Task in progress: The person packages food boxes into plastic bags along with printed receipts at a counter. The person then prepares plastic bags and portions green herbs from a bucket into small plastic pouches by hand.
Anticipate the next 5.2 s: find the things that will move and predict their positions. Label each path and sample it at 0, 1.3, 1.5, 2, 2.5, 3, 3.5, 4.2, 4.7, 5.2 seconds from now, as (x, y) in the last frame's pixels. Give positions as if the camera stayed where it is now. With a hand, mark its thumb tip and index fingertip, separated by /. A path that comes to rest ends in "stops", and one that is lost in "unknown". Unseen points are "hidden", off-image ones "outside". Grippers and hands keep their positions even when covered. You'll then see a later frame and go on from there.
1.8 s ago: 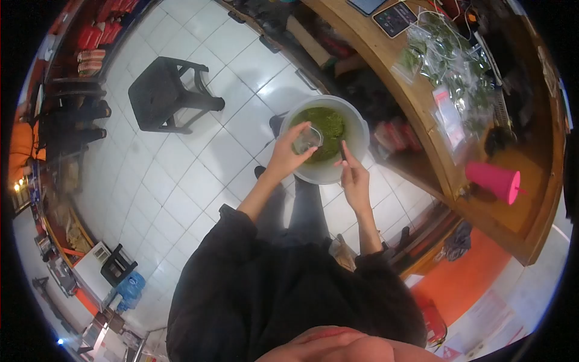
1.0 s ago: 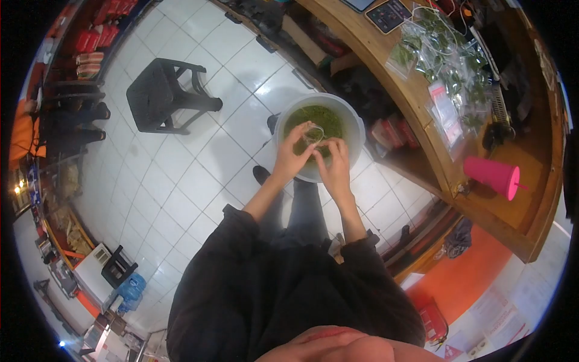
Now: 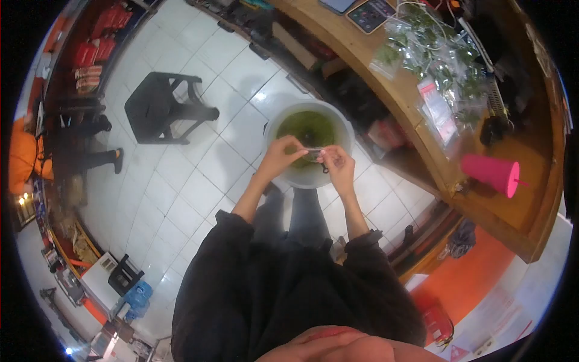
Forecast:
white and orange burger box: hidden hidden hidden (37, 168) (37, 168) (37, 168) (37, 169) (34, 155) (38, 84) (51, 55)
left hand: (307, 153)/(301, 151) (155, 220)/(159, 217) (130, 244)/(135, 243) (81, 206)/(83, 203) (68, 209)/(68, 205) (45, 174)/(47, 172) (37, 171)/(39, 169) (35, 158)/(37, 156) (38, 89)/(40, 87) (51, 56)/(53, 55)
right hand: (325, 154)/(323, 151) (187, 184)/(184, 168) (188, 190)/(189, 183) (172, 147)/(176, 146) (66, 146)/(65, 147) (87, 129)/(88, 128) (48, 137)/(48, 136) (72, 134)/(74, 132) (72, 83)/(74, 85) (54, 47)/(57, 45)

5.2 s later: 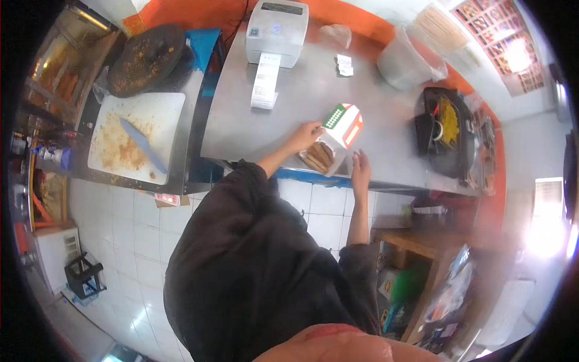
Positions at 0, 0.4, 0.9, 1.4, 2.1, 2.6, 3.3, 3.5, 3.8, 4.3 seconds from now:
white and orange burger box: (332, 138) (351, 120) (340, 131) (342, 137) (337, 131) stops
long strip of printed labels: (265, 81) (265, 81) (265, 81) (265, 81) (265, 81) (274, 96) (280, 105) (286, 104) (281, 103) (288, 104)
white printed order sticker: hidden hidden hidden hidden hidden hidden (292, 147) (302, 157) (299, 151) (265, 105)
left hand: (325, 130)/(323, 127) (344, 112)/(342, 101) (334, 129)/(328, 129) (342, 144)/(342, 111) (332, 137)/(330, 103) (273, 113)/(272, 111) (283, 117)/(276, 111) (300, 143)/(299, 132) (300, 143)/(301, 135) (264, 119)/(267, 115)
right hand: (357, 155)/(357, 152) (362, 120)/(367, 114) (354, 135)/(358, 121) (347, 155)/(349, 146) (363, 154)/(376, 145) (289, 128)/(290, 121) (299, 143)/(300, 144) (308, 140)/(308, 140) (305, 149)/(302, 145) (325, 148)/(327, 144)

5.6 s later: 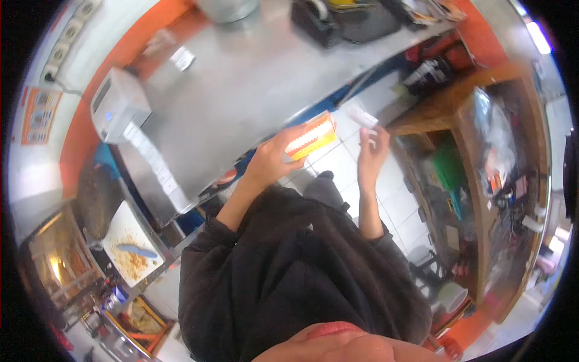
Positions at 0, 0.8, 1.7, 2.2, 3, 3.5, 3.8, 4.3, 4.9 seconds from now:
white and orange burger box: (310, 137) (442, 182) (472, 196) (482, 184) (460, 155) stops
white printed order sticker: (362, 117) (470, 186) (507, 189) (514, 183) hidden hidden hidden hidden hidden
clear plastic bag of food boxes: (498, 172) (498, 172) (498, 172) (499, 167) (485, 171) (502, 177) (514, 179) (531, 191) (506, 194)
left hand: (302, 159)/(302, 128) (457, 188)/(469, 178) (504, 184)/(509, 186) (505, 165)/(508, 152) (499, 180)/(497, 179) (531, 181)/(528, 184) (536, 167)/(529, 171) (552, 173)/(546, 173) (503, 165)/(500, 163)
right hand: (364, 130)/(373, 124) (475, 197)/(475, 200) (509, 192)/(504, 184) (516, 183)/(513, 173) (495, 192)/(494, 192) (505, 196)/(501, 196) (526, 223)/(526, 222) (549, 205)/(547, 201) (529, 216)/(532, 210)

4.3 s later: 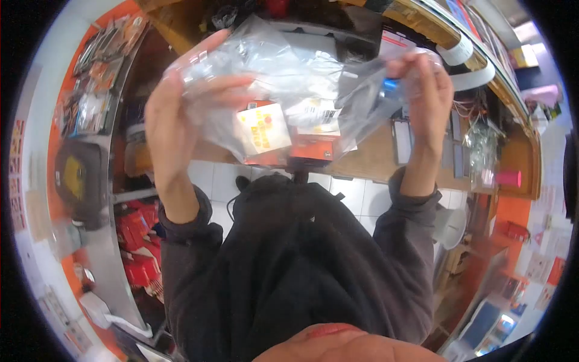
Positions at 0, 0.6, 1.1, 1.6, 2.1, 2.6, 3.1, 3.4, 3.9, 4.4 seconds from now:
clear plastic bag of food boxes: (291, 122) (303, 148) (307, 139) (316, 123) (307, 135) (304, 135) (308, 142) (307, 136) (269, 128) (249, 141)
left hand: (163, 70)/(219, 57) (255, 119)/(265, 111) (324, 100)/(327, 98) (307, 132)/(309, 106) (304, 137)/(302, 125) (308, 138)/(302, 131) (319, 133)/(310, 99) (320, 134)/(309, 105) (290, 137)/(273, 118) (289, 142)/(275, 125)
right hand: (421, 57)/(400, 53) (332, 193)/(337, 164) (344, 153)/(337, 130) (350, 119)/(354, 94) (352, 162)/(363, 124) (337, 139)/(325, 119) (303, 149)/(285, 138) (330, 87)/(325, 78) (395, 64)/(395, 60) (351, 49)/(349, 48)

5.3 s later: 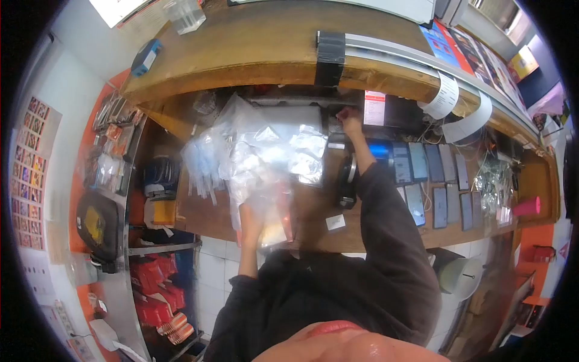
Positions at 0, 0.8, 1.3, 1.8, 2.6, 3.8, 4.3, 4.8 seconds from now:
clear plastic bag of food boxes: (265, 208) (256, 205) (255, 207) (252, 207) (254, 211) (266, 210) (243, 203) (238, 204)
left hand: (263, 209)/(255, 196) (248, 193)/(259, 191) (245, 192)/(256, 191) (254, 209)/(253, 207) (252, 209)/(250, 206) (256, 221)/(261, 212) (222, 177)/(215, 169) (234, 187)/(200, 176)
right hand: (338, 116)/(340, 113) (273, 213)/(272, 205) (281, 225)/(281, 227) (253, 215)/(247, 213) (267, 212)/(267, 213) (262, 199)/(263, 197) (438, 124)/(458, 130) (465, 132)/(472, 130)

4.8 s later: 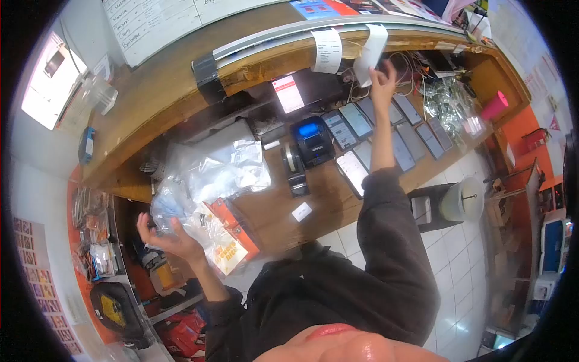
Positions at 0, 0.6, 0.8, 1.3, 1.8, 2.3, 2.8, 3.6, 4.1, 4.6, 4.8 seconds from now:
long receipt with black header bars: (369, 56) (277, 184) (267, 187) (255, 193) (290, 207) (294, 209) (294, 212) (304, 183) (264, 202) (257, 187) (259, 182)
white printed receipt: (327, 51) (327, 51) (327, 51) (327, 51) (327, 51) (327, 51) (327, 51) (327, 51) outside outside outside
left hand: (172, 216)/(145, 217) (251, 180)/(245, 168) (249, 190)/(241, 178) (245, 191)/(247, 179) (274, 222)/(267, 214) (279, 216)/(273, 211) (273, 213)/(271, 205) (296, 186)/(295, 185) (259, 204)/(257, 201) (246, 190)/(231, 187) (251, 184)/(241, 182)
right hand: (371, 69)/(379, 63) (293, 198)/(296, 197) (282, 214)/(286, 215) (275, 220)/(278, 214) (287, 211)/(283, 203) (295, 207)/(286, 203) (286, 205)/(283, 200) (333, 120)/(335, 112) outside outside outside

